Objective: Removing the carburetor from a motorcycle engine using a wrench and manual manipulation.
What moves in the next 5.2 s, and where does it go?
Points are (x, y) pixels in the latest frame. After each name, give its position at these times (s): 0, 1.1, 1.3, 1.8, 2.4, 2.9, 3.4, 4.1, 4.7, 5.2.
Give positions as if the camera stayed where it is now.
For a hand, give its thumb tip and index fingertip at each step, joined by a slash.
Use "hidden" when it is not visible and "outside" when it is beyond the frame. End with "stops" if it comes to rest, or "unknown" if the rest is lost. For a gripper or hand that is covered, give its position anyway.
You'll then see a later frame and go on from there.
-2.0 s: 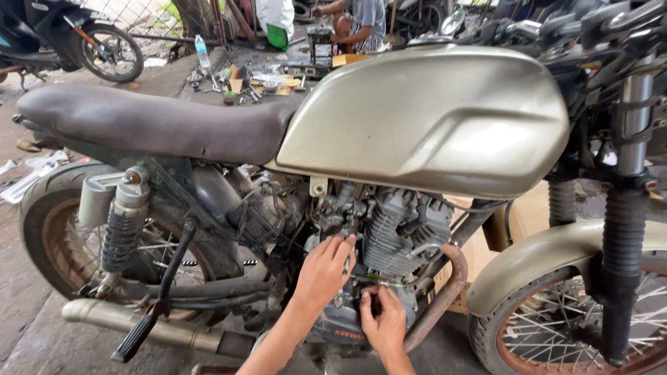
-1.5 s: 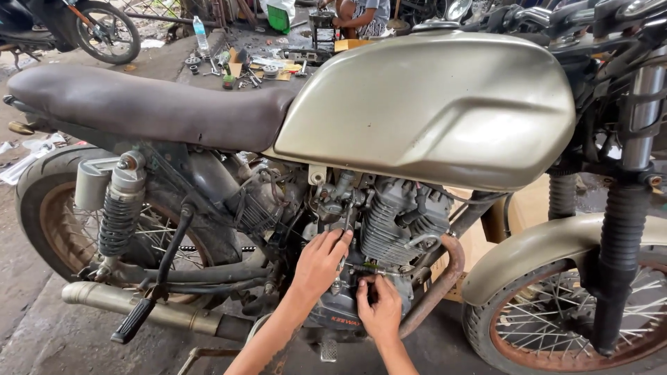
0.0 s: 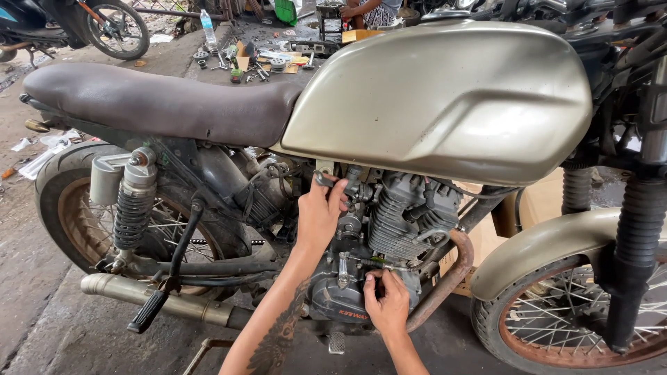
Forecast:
steel open-end wrench: (333, 185) (355, 223) (353, 222) (354, 222) (370, 199) (350, 231) (354, 224) (366, 192) (348, 221) (355, 222)
left hand: (344, 184)/(340, 185) (356, 233)/(356, 224) (350, 231)/(354, 226) (353, 237)/(357, 225) (366, 202)/(363, 197) (355, 234)/(354, 224) (353, 234)/(344, 238) (363, 198)/(358, 195) (354, 232)/(345, 238) (358, 230)/(349, 236)

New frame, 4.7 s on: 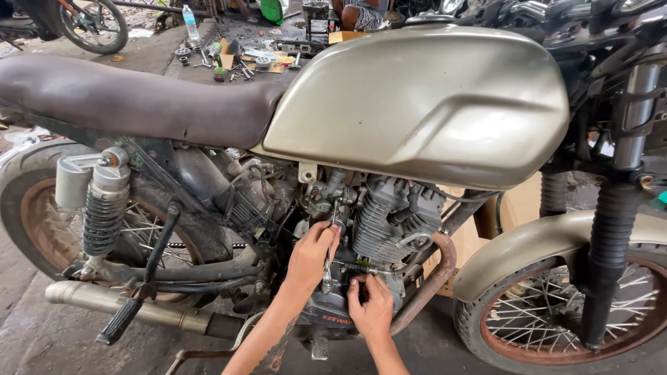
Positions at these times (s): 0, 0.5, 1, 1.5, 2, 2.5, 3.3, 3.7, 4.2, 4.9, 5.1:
steel open-end wrench: (332, 225) (339, 226) (338, 225) (305, 240) (335, 229) (349, 219) (311, 192) (312, 200) (336, 226) (330, 195) (283, 253)
left hand: (338, 236)/(329, 243) (342, 234)/(333, 240) (340, 225)/(335, 231) (321, 224)/(320, 227) (337, 230)/(336, 246) (335, 236)/(345, 230) (323, 189)/(324, 193) (330, 192)/(328, 196) (340, 236)/(329, 247) (338, 193)/(329, 198) (292, 233)/(298, 253)

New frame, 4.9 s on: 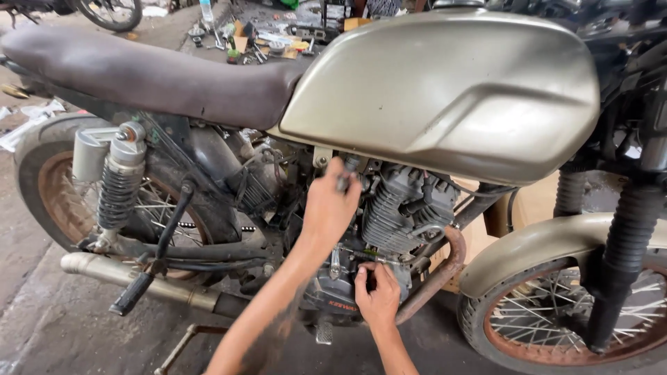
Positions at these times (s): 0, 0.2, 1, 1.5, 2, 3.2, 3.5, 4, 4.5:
steel open-end wrench: (345, 180) (296, 235) (314, 231) stops
left hand: (353, 178)/(344, 183) (306, 216)/(311, 236) (324, 223)/(342, 232) stops
right hand: (364, 269)/(362, 270) (363, 265)/(363, 268) (353, 188)/(358, 191) (355, 188)/(358, 187) (353, 188)/(360, 186) (353, 189)/(361, 186) (353, 187)/(360, 192) stops

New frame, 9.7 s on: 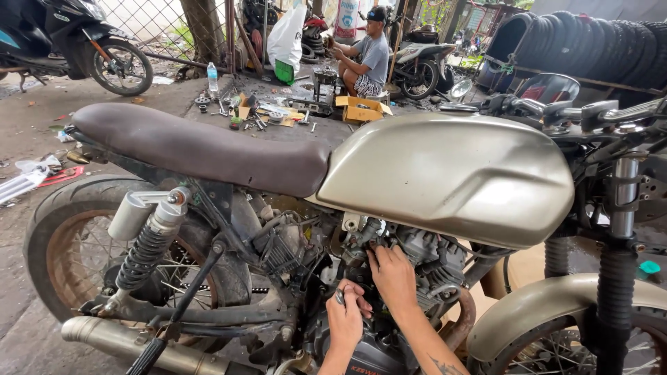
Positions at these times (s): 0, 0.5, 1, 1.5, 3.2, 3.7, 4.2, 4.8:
steel open-end wrench: (341, 297) (340, 296) (340, 295) (340, 297) (338, 297) (343, 293) (358, 299) outside
left hand: (348, 285)/(364, 296) (347, 285)/(363, 295) (347, 283)/(363, 294) (347, 284)/(364, 295) (347, 285)/(362, 295) (352, 283)/(368, 293) (370, 289)/(387, 304) (383, 228)/(370, 223)
right hand: (370, 253)/(378, 261) (371, 251)/(378, 259) (370, 253)/(377, 258) (371, 252)/(381, 252) outside unknown

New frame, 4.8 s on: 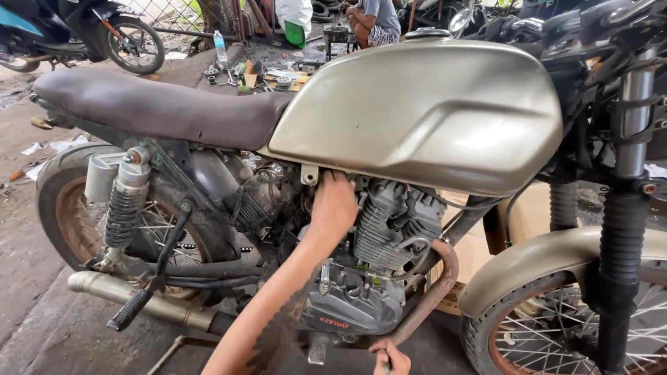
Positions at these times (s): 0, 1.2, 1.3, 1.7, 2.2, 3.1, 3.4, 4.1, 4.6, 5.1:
steel open-end wrench: (387, 363) (424, 344) (426, 342) (422, 341) (422, 343) (364, 196) (364, 192) hidden hidden hidden
left hand: (349, 185)/(337, 180) (350, 175)/(334, 176) (351, 175)/(334, 176) (346, 179)/(333, 177) (353, 175)/(333, 178) (324, 205)/(332, 173) (331, 199)/(330, 161) (343, 214)/(333, 171) (347, 212)/(328, 171) (327, 222)/(323, 176)
right hand: (386, 346)/(372, 352) (418, 344)/(404, 344) (420, 343)/(406, 343) (417, 340)/(404, 342) (415, 340)/(402, 343) (349, 211)/(350, 171) (347, 206)/(353, 171) (345, 317)/(332, 340) (333, 309)/(331, 311) (336, 170)/(358, 181)

